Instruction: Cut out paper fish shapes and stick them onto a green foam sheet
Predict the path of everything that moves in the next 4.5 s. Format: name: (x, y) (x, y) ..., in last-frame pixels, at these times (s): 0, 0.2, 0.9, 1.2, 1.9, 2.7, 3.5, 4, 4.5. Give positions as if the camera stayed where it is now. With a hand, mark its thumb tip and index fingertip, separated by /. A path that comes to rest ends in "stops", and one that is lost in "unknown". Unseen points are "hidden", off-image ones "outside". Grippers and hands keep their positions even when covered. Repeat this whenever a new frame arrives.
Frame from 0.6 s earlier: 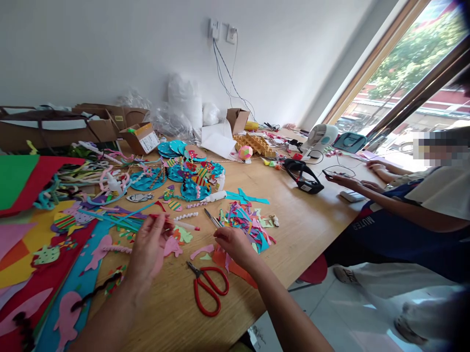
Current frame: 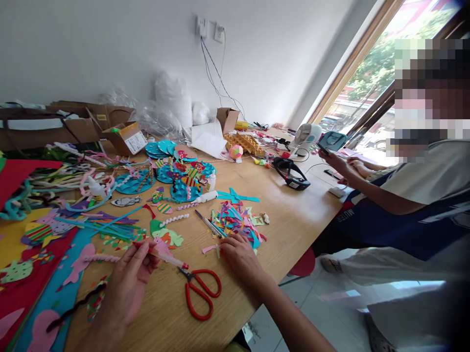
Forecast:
red and clear pen: (169, 259) (170, 262) (177, 279) stops
blue marker: (217, 229) (217, 229) (217, 213) (223, 190) (225, 197) (228, 203) (195, 239) stops
black and clear pen: (205, 222) (205, 222) (205, 222) (205, 222) (215, 208) (225, 193) (191, 234) stops
pile of colorful paper scraps: (237, 223) (236, 221) (232, 238) (232, 238) (232, 238) (232, 238) (232, 238) (237, 224) (243, 223)
left hand: (155, 245)/(151, 243) (161, 250)/(156, 246) (162, 262)/(160, 256) stops
right hand: (222, 251)/(218, 253) (225, 236)/(222, 237) (219, 214)/(217, 215) (219, 193)/(215, 196) unknown

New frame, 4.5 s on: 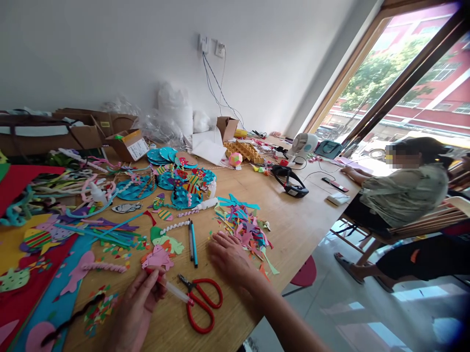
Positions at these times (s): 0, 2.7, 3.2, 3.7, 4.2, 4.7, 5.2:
red and clear pen: (176, 291) (202, 254) stops
blue paper strips: (236, 203) (228, 198) (231, 187) (235, 174) (174, 248) (155, 247) (135, 258)
right hand: (213, 254)/(207, 246) (230, 201)/(231, 197) (232, 191)/(233, 188) (236, 176)/(237, 182) (162, 242)/(171, 248) (149, 243)/(158, 256) (145, 269)/(157, 273)

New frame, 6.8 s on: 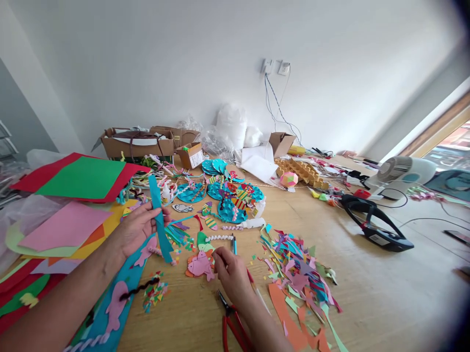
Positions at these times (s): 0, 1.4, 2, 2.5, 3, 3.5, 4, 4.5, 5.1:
right hand: (213, 254)/(212, 263) (208, 265)/(204, 274) (208, 264)/(204, 276) (207, 263)/(203, 275) (206, 263)/(205, 277) (206, 264)/(204, 277) stops

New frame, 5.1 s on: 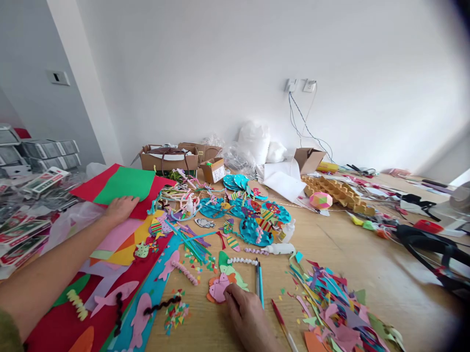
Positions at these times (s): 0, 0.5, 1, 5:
green sheet: (126, 186) (144, 199) (196, 237) outside
right hand: (229, 292)/(222, 303) (231, 289)/(226, 300) outside outside

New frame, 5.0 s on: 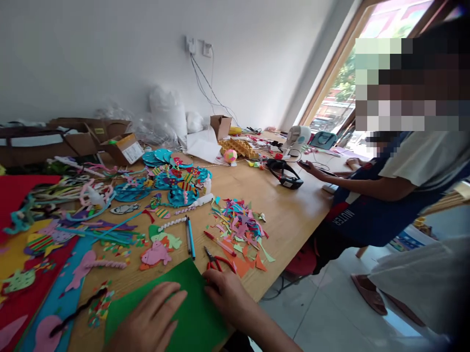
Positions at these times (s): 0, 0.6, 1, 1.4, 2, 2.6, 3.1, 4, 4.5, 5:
blue marker: (191, 238) (191, 238) (191, 238) (191, 238) (190, 223) (196, 222) (186, 225) stops
black and clear pen: (187, 237) (187, 237) (187, 237) (187, 237) (187, 237) (187, 237) (174, 222) (178, 255) stops
right hand: (209, 290)/(199, 284) (220, 266)/(212, 263) (206, 253)/(201, 251) (194, 236)/(190, 235) (200, 235)/(193, 229) (207, 227)/(201, 225) (188, 233)/(184, 228) (193, 285)/(181, 286) stops

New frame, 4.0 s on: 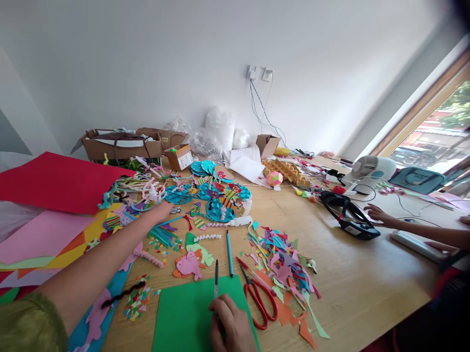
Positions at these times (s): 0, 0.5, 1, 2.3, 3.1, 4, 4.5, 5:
black and clear pen: (216, 281) (217, 277) (218, 278) (229, 283) (225, 274) stops
right hand: (219, 319)/(208, 314) (219, 316)/(208, 312) (219, 318)/(207, 312) (225, 308)/(216, 305) stops

